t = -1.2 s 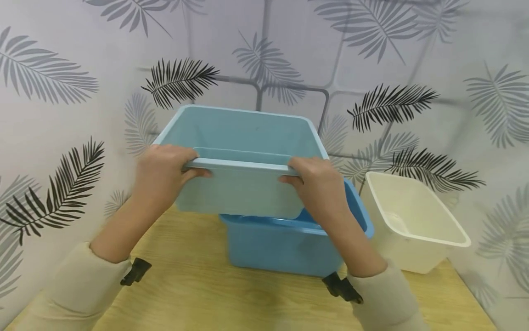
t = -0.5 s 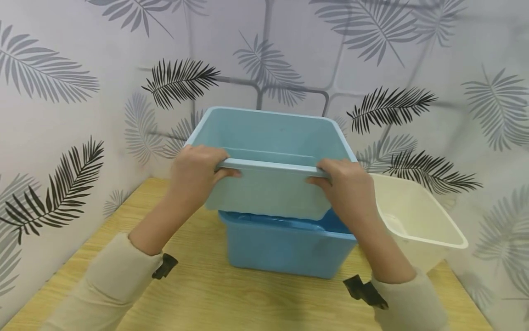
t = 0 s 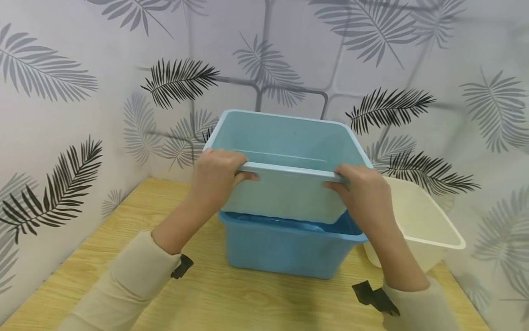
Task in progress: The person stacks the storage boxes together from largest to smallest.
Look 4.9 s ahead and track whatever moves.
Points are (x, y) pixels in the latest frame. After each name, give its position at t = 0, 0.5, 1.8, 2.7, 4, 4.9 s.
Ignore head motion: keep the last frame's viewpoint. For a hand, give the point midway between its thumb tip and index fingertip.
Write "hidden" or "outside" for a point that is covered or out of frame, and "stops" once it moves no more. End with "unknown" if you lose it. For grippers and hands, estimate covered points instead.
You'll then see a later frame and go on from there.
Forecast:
light blue storage box: (286, 165) (299, 170) (297, 181) (295, 185) (292, 193) (293, 197)
left hand: (250, 178) (263, 181) (265, 193) (265, 202) (267, 214) (267, 217)
right hand: (326, 182) (338, 185) (335, 197) (331, 205) (329, 216) (328, 221)

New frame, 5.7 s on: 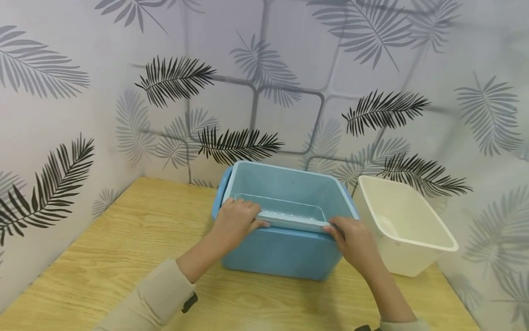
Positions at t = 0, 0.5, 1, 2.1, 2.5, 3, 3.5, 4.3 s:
left hand: (263, 219) (264, 222) (264, 221) (312, 230) (334, 231) (369, 249) (387, 260) (384, 250)
right hand: (322, 224) (321, 228) (321, 228) (356, 232) (373, 238) (385, 241) (392, 246) (381, 245)

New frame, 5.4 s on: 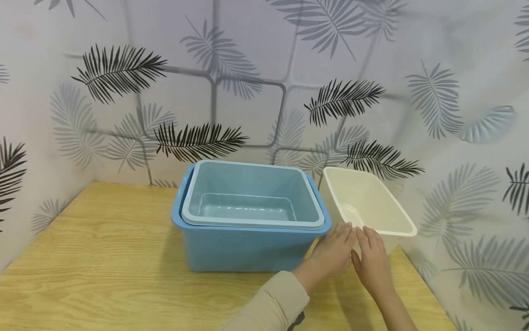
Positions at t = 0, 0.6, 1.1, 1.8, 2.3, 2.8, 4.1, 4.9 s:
left hand: (347, 236) (345, 236) (343, 236) (349, 239) (347, 240) (351, 244) (354, 245) (348, 238)
right hand: (348, 234) (351, 233) (361, 240) (367, 243) (361, 242) (371, 245) (373, 246) (378, 247)

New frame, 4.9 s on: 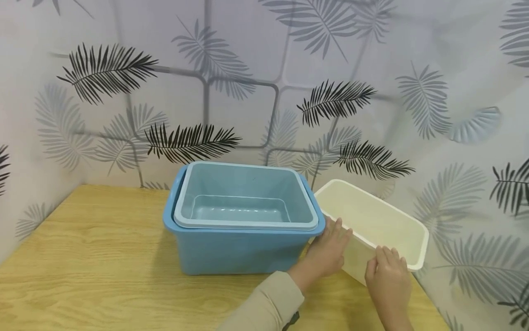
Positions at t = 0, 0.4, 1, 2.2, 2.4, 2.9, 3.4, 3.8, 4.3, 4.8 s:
cream storage box: (369, 230) (371, 232) (374, 235) (373, 239) (374, 239) (376, 244) (383, 253) (390, 256) (401, 248) (412, 235)
left hand: (341, 238) (345, 242) (350, 246) (349, 243) (347, 243) (336, 243) (338, 245) (344, 244) (348, 234) (355, 218)
right hand: (371, 246) (378, 247) (391, 249) (398, 245) (397, 249) (399, 260) (406, 268) (422, 270) (436, 263) (446, 246)

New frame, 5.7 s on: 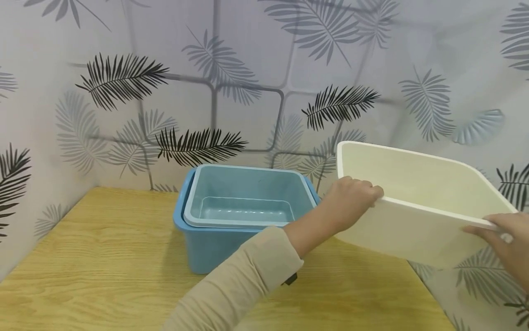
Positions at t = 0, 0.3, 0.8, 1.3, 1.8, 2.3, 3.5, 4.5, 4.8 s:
cream storage box: (420, 204) (415, 198) (399, 191) (379, 188) (362, 184) (341, 178) (303, 170) (274, 165) (269, 168)
left hand: (366, 199) (363, 194) (351, 187) (335, 183) (322, 179) (304, 174) (267, 166) (240, 165) (234, 167)
right hand: (457, 218) (454, 214) (441, 207) (421, 203) (406, 197) (385, 191) (345, 178) (317, 174) (312, 176)

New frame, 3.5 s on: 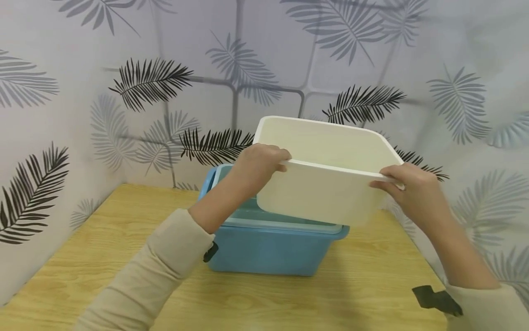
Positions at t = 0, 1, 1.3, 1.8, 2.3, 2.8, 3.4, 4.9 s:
cream storage box: (324, 171) (294, 166) (289, 168) (284, 174) (281, 179) (278, 183) (275, 186) hidden
left hand: (287, 166) (260, 164) (255, 167) (251, 173) (248, 180) (247, 187) (246, 195) unknown
right hand: (368, 181) (339, 176) (333, 178) (328, 184) (322, 189) (318, 196) (315, 203) unknown

